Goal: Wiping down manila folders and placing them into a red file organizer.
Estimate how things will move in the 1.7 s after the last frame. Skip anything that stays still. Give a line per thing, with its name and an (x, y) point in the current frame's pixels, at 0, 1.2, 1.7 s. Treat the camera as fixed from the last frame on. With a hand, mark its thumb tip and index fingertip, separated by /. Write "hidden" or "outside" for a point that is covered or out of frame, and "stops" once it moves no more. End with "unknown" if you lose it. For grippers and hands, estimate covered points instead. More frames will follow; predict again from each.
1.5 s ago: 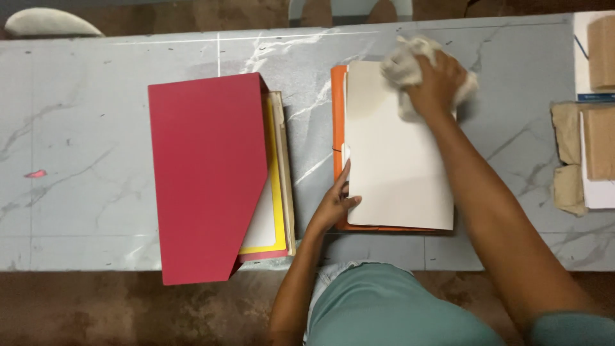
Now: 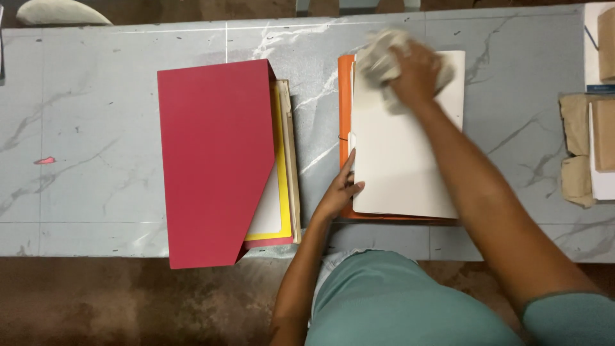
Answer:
crumpled off-white cloth: (399, 67) (535, 227) (535, 227)
white folder with printed cover: (408, 136) (479, 97) (454, 156)
left hand: (360, 184)/(350, 155) (451, 203)/(467, 153) (405, 207)/(407, 190)
right hand: (391, 80)/(392, 51) (518, 164)/(509, 131) (481, 196)/(494, 173)

